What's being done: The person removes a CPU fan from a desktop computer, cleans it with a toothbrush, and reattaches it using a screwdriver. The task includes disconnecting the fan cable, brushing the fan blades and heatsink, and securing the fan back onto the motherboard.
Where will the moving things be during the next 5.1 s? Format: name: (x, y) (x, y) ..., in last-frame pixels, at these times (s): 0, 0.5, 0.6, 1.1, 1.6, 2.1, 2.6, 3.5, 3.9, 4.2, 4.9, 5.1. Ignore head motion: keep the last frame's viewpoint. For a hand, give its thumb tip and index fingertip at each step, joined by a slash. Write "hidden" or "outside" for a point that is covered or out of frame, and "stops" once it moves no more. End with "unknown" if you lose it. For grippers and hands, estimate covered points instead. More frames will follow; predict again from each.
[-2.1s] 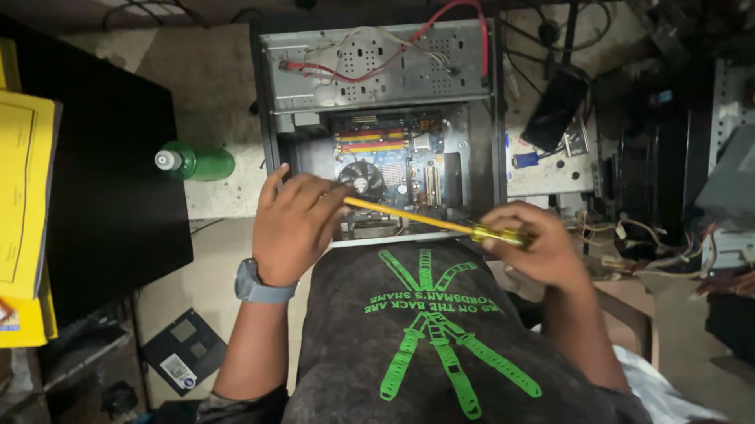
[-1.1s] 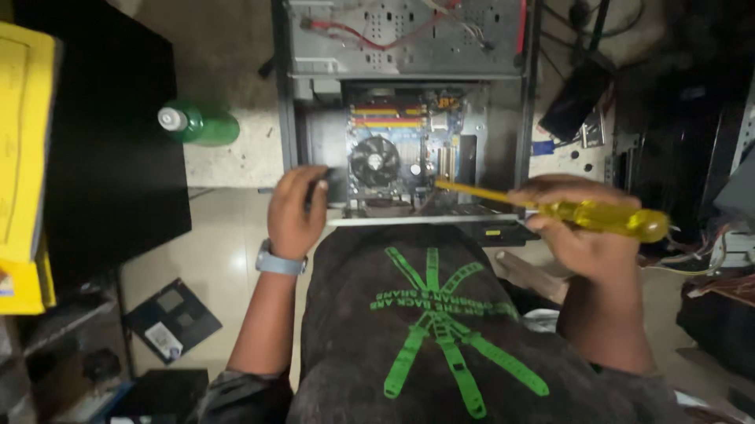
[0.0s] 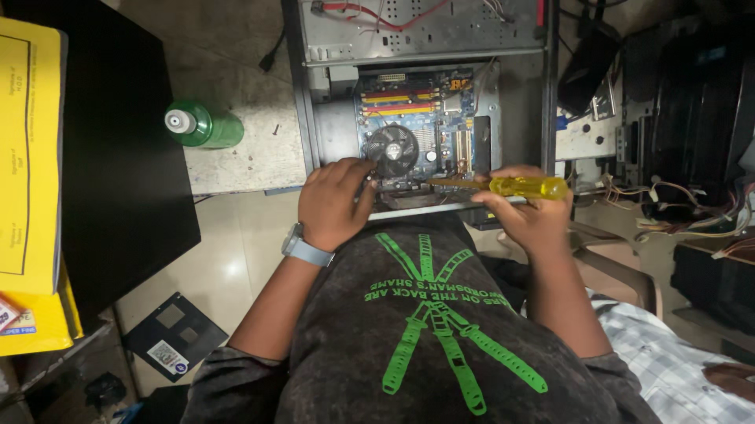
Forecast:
yellow screwdriver: (498, 185) (501, 178) (500, 179) (497, 179) (494, 180) (467, 180) (461, 178) (468, 178) (458, 187) (464, 180) stops
left hand: (371, 186)/(373, 165) (368, 185)/(370, 164) (370, 186)/(369, 165) (366, 185)/(367, 167) (365, 187)/(367, 167) (396, 191)/(407, 169) (436, 187)/(441, 182) (448, 187)/(444, 175) (438, 189)/(442, 178) (431, 184)/(441, 177) stops
right hand: (476, 195)/(493, 178) (480, 183)/(500, 173) (480, 182)/(499, 171) (475, 182)/(498, 173) (473, 182)/(496, 175) (439, 181)/(469, 180) (484, 200)/(474, 159) (470, 195)/(498, 173) (479, 223)/(467, 188) (489, 203)/(488, 171) (503, 201)/(485, 175) (502, 197)/(486, 173)

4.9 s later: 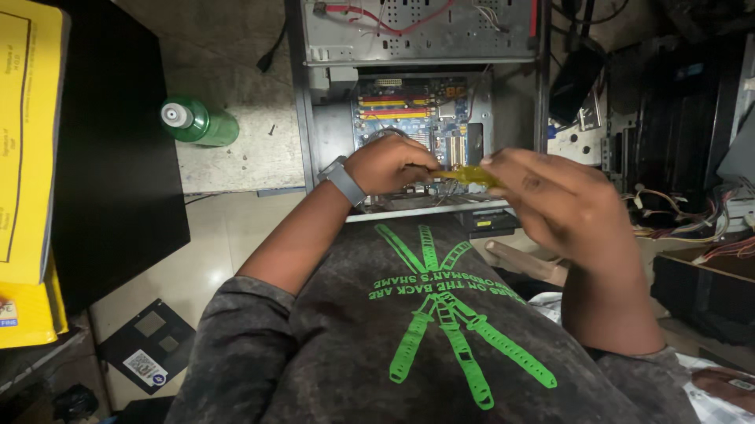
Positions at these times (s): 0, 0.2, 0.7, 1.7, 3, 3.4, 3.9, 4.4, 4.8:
yellow screwdriver: (465, 174) (464, 173) (462, 176) (472, 174) (491, 194) (485, 173) stops
right hand: (505, 190)/(489, 162) (504, 186)/(490, 160) (499, 188)/(484, 162) (519, 195)/(503, 166) (513, 215)/(543, 181) (510, 180)/(538, 154) (502, 179)/(541, 155) (495, 184)/(541, 164) (491, 185)/(538, 171)

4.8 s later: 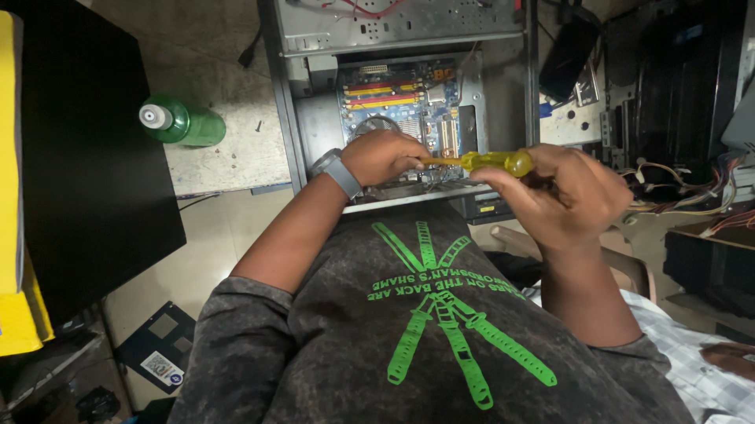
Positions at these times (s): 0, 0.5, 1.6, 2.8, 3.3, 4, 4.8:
yellow screwdriver: (472, 160) (467, 151) (458, 156) (457, 157) (454, 156) (454, 157) (460, 159)
right hand: (479, 175)/(527, 158) (488, 161)/(503, 134) (486, 167)/(486, 150) (453, 168)/(486, 134) (468, 168)/(479, 135) (479, 185)/(481, 138) (474, 182)/(486, 140)

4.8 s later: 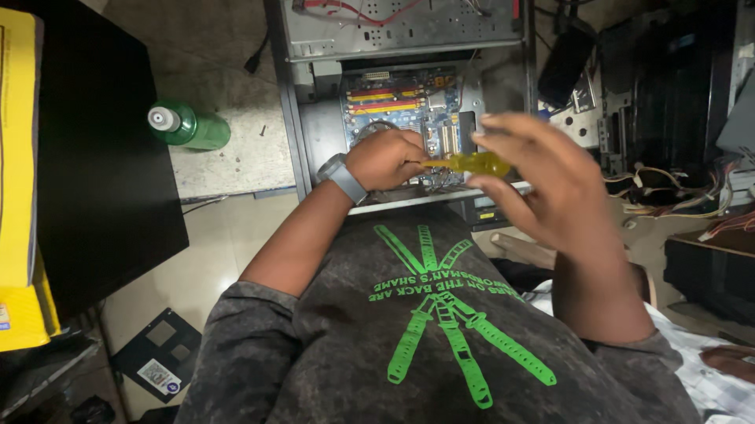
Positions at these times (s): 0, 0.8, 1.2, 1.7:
right hand: (475, 184)/(487, 143) (459, 178)/(491, 148) (471, 183)/(472, 149) (469, 163)/(493, 136)

